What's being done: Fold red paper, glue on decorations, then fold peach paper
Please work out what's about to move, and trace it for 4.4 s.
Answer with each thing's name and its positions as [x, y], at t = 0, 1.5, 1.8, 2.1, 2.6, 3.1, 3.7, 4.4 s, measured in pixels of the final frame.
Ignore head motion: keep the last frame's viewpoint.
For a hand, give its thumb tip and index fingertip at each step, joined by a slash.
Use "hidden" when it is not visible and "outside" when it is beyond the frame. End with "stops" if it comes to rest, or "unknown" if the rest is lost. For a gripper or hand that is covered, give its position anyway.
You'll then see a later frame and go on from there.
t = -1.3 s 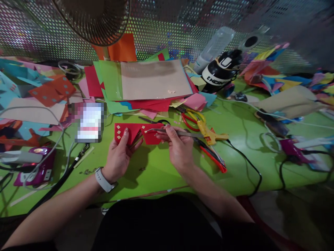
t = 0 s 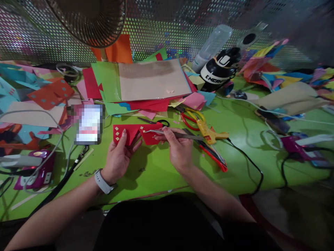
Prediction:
red paper glasses: [137, 131] [140, 133] [140, 133] [140, 133] [141, 133] [143, 138] [142, 139] [147, 133]
metal tweezers: [175, 134] [177, 134] [177, 134] [178, 134] [194, 131] [174, 142] [170, 143] [177, 136]
left hand: [128, 131]/[128, 131] [130, 132]/[131, 132] [130, 132]/[131, 132] [129, 131]/[130, 132] [131, 132]/[131, 132] [135, 134]/[134, 133] [148, 146]/[143, 136] [151, 151]/[147, 143]
right hand: [164, 130]/[161, 130] [167, 130]/[165, 132] [166, 131]/[165, 132] [167, 131]/[166, 132] [188, 126]/[178, 119] [163, 137]/[156, 130] [162, 138]/[154, 130] [166, 133]/[158, 126]

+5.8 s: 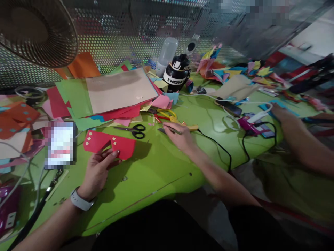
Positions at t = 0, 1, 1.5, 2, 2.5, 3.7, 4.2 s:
metal tweezers: [170, 128] [175, 122] [174, 139] [191, 131] [149, 144] stops
yellow glue gun: [184, 125] [184, 125] [184, 125] [184, 125] [184, 125] hidden [153, 152]
right hand: [164, 128]/[160, 126] [165, 122]/[163, 120] [163, 140]/[160, 136] [182, 128]/[178, 127] [167, 149]/[157, 146] unknown

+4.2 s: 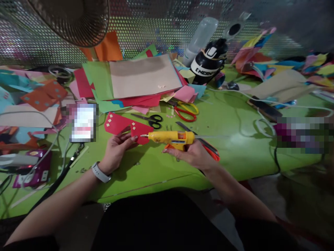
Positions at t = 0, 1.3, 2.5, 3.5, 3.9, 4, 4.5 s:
yellow glue gun: [172, 139] [158, 139] [159, 139] [160, 141] [159, 142] [159, 143] [192, 135]
right hand: [166, 151]/[163, 144] [152, 149]/[157, 145] [151, 148]/[156, 144] [151, 149]/[161, 148] [152, 150]/[162, 149] [152, 150]/[162, 150] [188, 139]/[189, 135]

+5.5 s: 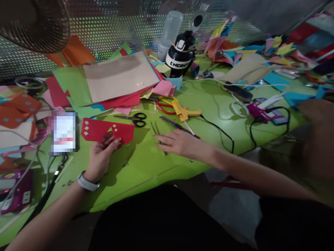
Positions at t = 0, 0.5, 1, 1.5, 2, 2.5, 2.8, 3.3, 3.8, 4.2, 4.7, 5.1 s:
metal tweezers: [159, 138] [156, 139] [154, 139] [181, 135] [195, 143] [202, 140] [201, 140] [202, 140] [164, 135] [146, 138] stops
small peach paper diamond: hidden hidden hidden hidden hidden hidden hidden [177, 127] [131, 130] [116, 137] stops
right hand: [169, 144]/[159, 149] [159, 151]/[159, 154] [157, 150]/[158, 154] [177, 139]/[175, 139] [186, 143]/[183, 139] [197, 135]/[194, 135] [196, 133]/[193, 134] [198, 135]/[198, 135] [157, 128]/[159, 128] [139, 136]/[141, 135] [138, 136]/[141, 134] [137, 137]/[141, 136]

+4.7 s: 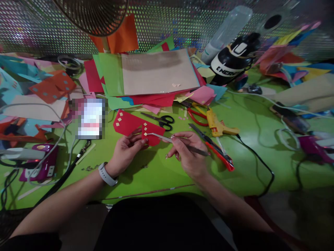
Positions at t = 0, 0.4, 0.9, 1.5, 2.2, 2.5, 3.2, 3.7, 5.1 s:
red paper glasses: [139, 126] [140, 126] [141, 126] [140, 127] [142, 132] [142, 132] [151, 129] [150, 130] [150, 123]
metal tweezers: [178, 144] [180, 143] [181, 145] [181, 146] [191, 151] [182, 147] [198, 138] [240, 126] [203, 129]
small peach paper diamond: [146, 134] [146, 134] [147, 134] [145, 135] [147, 138] [147, 140] [155, 138] [154, 137] [155, 126]
left hand: [146, 141]/[144, 131] [148, 141]/[146, 131] [148, 142]/[146, 132] [145, 138]/[144, 134] [147, 143]/[147, 137] [146, 144]/[145, 136] [131, 140]/[141, 127] [130, 130]/[126, 123] [116, 115]/[116, 119]
right hand: [171, 139]/[173, 138] [171, 140]/[174, 139] [172, 141]/[175, 139] [172, 142]/[176, 141] [172, 141]/[166, 133] [159, 138]/[159, 136] [166, 134]/[166, 131] [205, 113]/[199, 107] [179, 123]/[184, 115]

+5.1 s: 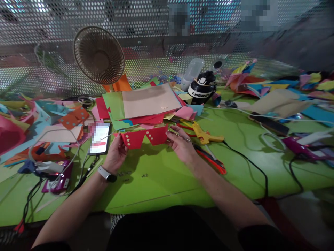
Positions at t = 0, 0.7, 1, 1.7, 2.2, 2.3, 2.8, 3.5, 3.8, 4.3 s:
red paper glasses: [144, 135] [149, 128] [145, 129] [247, 78] [204, 109] stops
metal tweezers: [178, 135] [183, 133] [182, 129] [293, 95] [212, 118] [211, 118] [152, 145] [136, 148] stops
small peach paper diamond: [151, 139] [155, 132] [152, 134] [242, 87] hidden hidden hidden hidden hidden hidden
left hand: [121, 133]/[121, 135] [124, 136]/[127, 136] [126, 138]/[127, 138] [128, 137]/[129, 139] [129, 138]/[130, 140] [128, 138]/[130, 140] [124, 136]/[126, 138] [124, 138]/[127, 140] [125, 138]/[128, 141] [127, 139]/[129, 142]
right hand: [167, 134]/[172, 129] [171, 132]/[178, 127] [170, 129]/[175, 123] [272, 93]/[296, 90] [203, 118]/[202, 117] [203, 116]/[200, 115] [156, 148]/[146, 150] [123, 119]/[128, 112] [131, 117]/[131, 117] [131, 118]/[132, 117]

